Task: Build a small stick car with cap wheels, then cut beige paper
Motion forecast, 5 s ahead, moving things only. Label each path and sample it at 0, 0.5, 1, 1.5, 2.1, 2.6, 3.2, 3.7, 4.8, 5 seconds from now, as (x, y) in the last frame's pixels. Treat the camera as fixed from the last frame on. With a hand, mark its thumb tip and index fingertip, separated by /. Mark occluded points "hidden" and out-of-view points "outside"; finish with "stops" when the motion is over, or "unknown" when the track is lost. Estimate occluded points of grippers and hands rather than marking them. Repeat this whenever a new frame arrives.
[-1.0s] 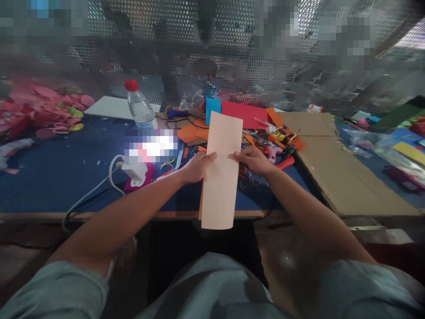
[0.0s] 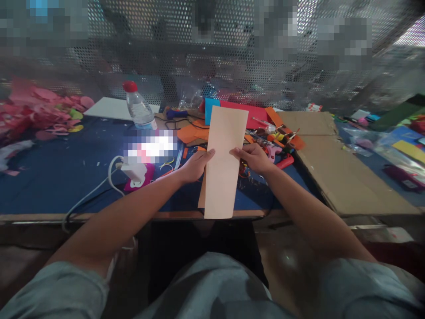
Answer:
beige paper sheets: (224, 163) (229, 150) (228, 149) (227, 150) (224, 152) (223, 151) (221, 147) (226, 144) (225, 141) (225, 141)
left hand: (219, 149)/(220, 165) (220, 155)/(214, 169) (222, 155)/(219, 168) (223, 153)/(220, 167) (221, 151)/(223, 163) (219, 149)/(222, 160) (218, 147)/(220, 159) (224, 155)/(224, 164) (227, 157)/(229, 158) (226, 157)/(229, 159)
right hand: (233, 150)/(235, 163) (240, 140)/(243, 156) (239, 144)/(241, 158) (237, 146)/(239, 160) (234, 150)/(236, 165) (231, 154)/(235, 168) (229, 157)/(234, 169) (233, 150)/(236, 161) (230, 157)/(239, 171) (230, 157)/(239, 170)

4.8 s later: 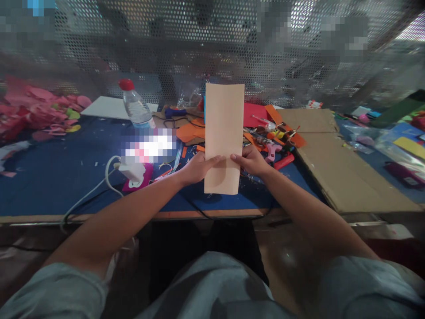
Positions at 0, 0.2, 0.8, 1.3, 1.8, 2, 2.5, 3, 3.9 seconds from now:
beige paper sheets: (224, 140) (224, 139) (226, 138) (225, 136) (221, 132) (222, 130) (217, 128) (215, 124) (204, 116)
left hand: (226, 156)/(228, 157) (226, 156)/(228, 158) (224, 157)/(227, 160) (223, 154)/(226, 157) (221, 151)/(225, 154) (220, 150)/(224, 153) (218, 147)/(224, 151) (215, 144)/(220, 148) (209, 138)/(213, 140)
right hand: (230, 156)/(238, 170) (229, 156)/(238, 169) (233, 147)/(232, 160) (231, 151)/(235, 165) (230, 154)/(236, 170) (227, 156)/(235, 171) (226, 159)/(234, 172) (223, 160)/(232, 171) (223, 173)/(230, 178)

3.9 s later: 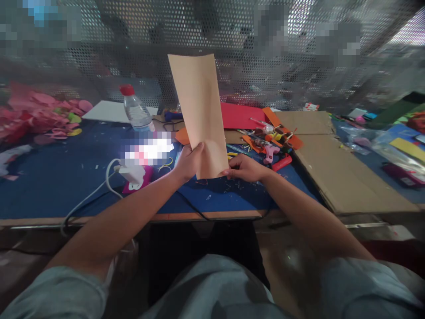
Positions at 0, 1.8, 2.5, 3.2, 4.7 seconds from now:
beige paper sheets: (203, 120) (227, 115) (245, 184) (222, 160) (232, 126)
left hand: (208, 141)/(212, 143) (223, 170)/(220, 166) unknown
right hand: (222, 175)/(229, 179) (230, 157)/(238, 172) (228, 159)/(224, 153) (230, 150)/(227, 137) (248, 136)/(240, 139)

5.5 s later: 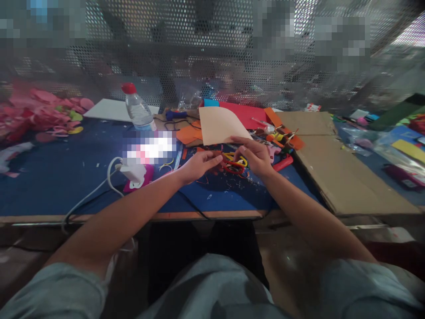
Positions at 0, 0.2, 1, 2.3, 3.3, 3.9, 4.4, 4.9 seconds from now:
beige paper sheets: (222, 126) (213, 132) (220, 133) (217, 123) (256, 149) (266, 141) stops
left hand: (225, 157)/(226, 160) (220, 149)/(227, 156) (213, 141)/(219, 156) (202, 136)/(211, 149) (226, 163)/(222, 169) (217, 150)/(215, 158) (203, 140)/(206, 151) (200, 137)/(209, 157)
right hand: (239, 147)/(230, 138) (234, 158)/(223, 145) (232, 148)/(225, 140) (258, 130)/(257, 121) (226, 160)/(226, 174) (235, 147)/(235, 164) (237, 144)/(237, 161) (239, 145)/(236, 160)

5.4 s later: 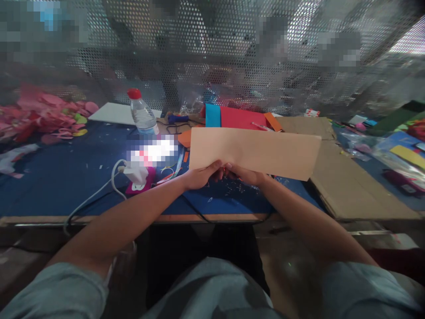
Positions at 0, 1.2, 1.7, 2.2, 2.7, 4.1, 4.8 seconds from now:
beige paper sheets: (252, 152) (224, 127) (228, 127) (248, 132) (249, 130) (241, 130) (245, 137)
left hand: (223, 159)/(220, 180) (205, 138)/(208, 162) (203, 141)/(208, 162) (216, 150)/(218, 169) (225, 160)/(216, 171) (205, 153)/(206, 160) unknown
right hand: (227, 163)/(225, 177) (262, 133)/(261, 141) (275, 128)/(267, 137) (251, 137)/(256, 141) (253, 137)/(257, 143) (244, 142)/(247, 143) (255, 141)/(258, 141)

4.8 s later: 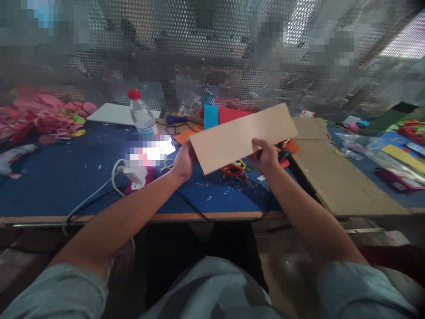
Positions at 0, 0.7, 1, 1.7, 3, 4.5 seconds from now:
beige paper sheets: (243, 137) (206, 136) (200, 136) (194, 133) (196, 132) (196, 127)
scissors with red and yellow handles: (231, 167) (231, 167) (228, 164) (230, 143) (254, 162) (235, 163)
right hand: (252, 141)/(255, 141) (227, 159)/(227, 155) (229, 169)/(224, 158) (235, 151)/(232, 140) (275, 148)/(244, 167) (244, 165)/(223, 163)

